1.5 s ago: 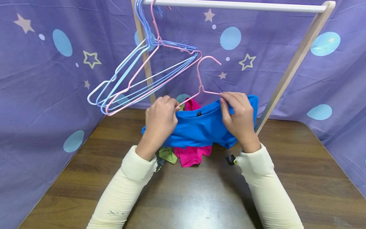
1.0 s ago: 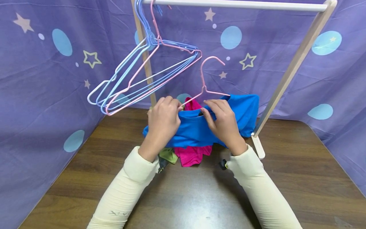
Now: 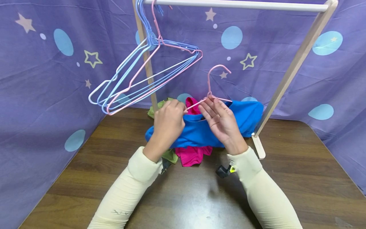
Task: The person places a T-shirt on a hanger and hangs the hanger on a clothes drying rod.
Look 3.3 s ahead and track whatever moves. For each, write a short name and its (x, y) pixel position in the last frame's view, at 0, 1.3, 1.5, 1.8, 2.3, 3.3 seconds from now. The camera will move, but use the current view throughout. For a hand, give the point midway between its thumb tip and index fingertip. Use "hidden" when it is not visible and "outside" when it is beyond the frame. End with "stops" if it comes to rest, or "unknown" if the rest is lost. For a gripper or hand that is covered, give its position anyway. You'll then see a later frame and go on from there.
blue T-shirt: (201, 132) (208, 118) (210, 114) (216, 110) (230, 100) (251, 107)
pink wire hanger: (210, 99) (217, 68) (222, 58) (227, 51) (244, 30) (286, 37)
left hand: (180, 111) (123, 77) (125, 79) stops
right hand: (208, 98) (214, 62) (218, 55) (224, 46) (241, 23) (279, 25)

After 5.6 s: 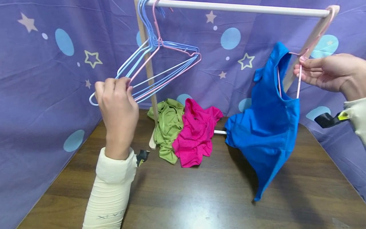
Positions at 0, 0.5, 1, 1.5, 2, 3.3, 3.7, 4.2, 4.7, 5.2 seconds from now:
blue T-shirt: (269, 124) (272, 122) (271, 113) stops
pink wire hanger: (158, 67) (158, 67) (162, 65) (161, 62) (161, 57) (185, 89) (181, 94) (176, 98) (170, 98) (171, 97)
left hand: (126, 82) (129, 82) (130, 82) (129, 81) (127, 79) (145, 98) (142, 101) (137, 105) (130, 105) (134, 105)
right hand: (298, 61) (298, 60) (308, 52) (292, 38) (248, 52) (213, 94) (201, 107) (192, 114) (195, 120) (207, 116)

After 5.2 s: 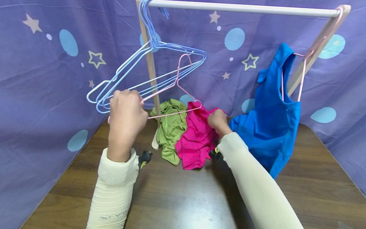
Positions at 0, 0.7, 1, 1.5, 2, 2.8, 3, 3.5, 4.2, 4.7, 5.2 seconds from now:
pink wire hanger: (173, 98) (185, 94) (186, 95) (183, 90) (185, 91) (189, 88) (191, 88) (193, 85) (197, 87) (195, 90) (199, 95)
magenta T-shirt: (197, 135) (205, 134) (203, 135) (201, 136) (200, 136) (207, 129) stops
left hand: (136, 106) (144, 103) (146, 100) (141, 99) (142, 99) (146, 100) (149, 99) (150, 98) (155, 101) (150, 104) (160, 110)
right hand: (209, 118) (228, 108) (223, 104) (205, 109) (209, 108) (224, 89) (226, 90) stops

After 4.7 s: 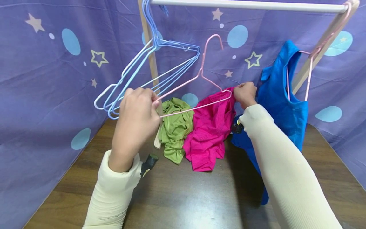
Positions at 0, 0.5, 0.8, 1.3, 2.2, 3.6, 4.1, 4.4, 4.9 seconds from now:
pink wire hanger: (198, 89) (202, 94) (205, 90) (207, 88) (202, 85) (204, 83) (206, 83) (207, 83) (209, 86)
left hand: (152, 104) (163, 109) (168, 110) (171, 107) (164, 102) (163, 100) (164, 99) stops
right hand: (232, 91) (231, 90) (231, 87) (227, 86) (224, 81) (223, 75) stops

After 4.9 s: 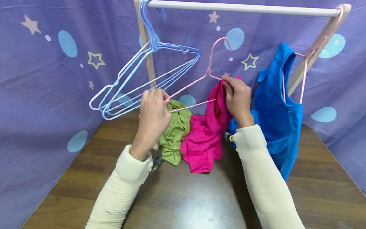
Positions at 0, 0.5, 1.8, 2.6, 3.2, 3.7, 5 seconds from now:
pink wire hanger: (206, 87) (210, 89) (215, 97) (218, 97) (220, 96) (222, 96) (230, 91)
magenta T-shirt: (209, 128) (209, 128) (207, 129) (209, 131) (209, 144) (209, 145) (210, 134)
left hand: (164, 100) (167, 103) (173, 109) (196, 112) (215, 123) (214, 129) (200, 129)
right hand: (220, 79) (219, 79) (219, 87) (223, 87) (224, 87) (225, 87) (236, 85)

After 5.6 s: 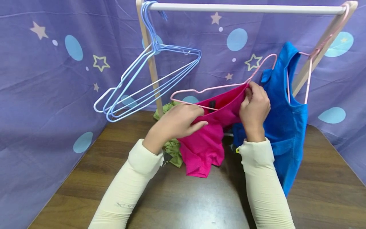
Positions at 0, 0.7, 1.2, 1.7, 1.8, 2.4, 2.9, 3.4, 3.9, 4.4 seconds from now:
pink wire hanger: (237, 89) (237, 89) (238, 89) (233, 91) (232, 93) (230, 93) (231, 91) (235, 90) (236, 88) (233, 87)
magenta T-shirt: (209, 132) (199, 132) (196, 130) (194, 130) (194, 129) (197, 130) (199, 129) (197, 126) (197, 123) (198, 122)
left hand: (197, 123) (190, 114) (181, 107) (174, 108) (173, 108) (184, 109) (190, 105) (177, 98) (166, 91) (172, 93)
right hand: (244, 85) (242, 88) (243, 89) (238, 92) (237, 92) (234, 91) (234, 90) (239, 89) (240, 88) (237, 87)

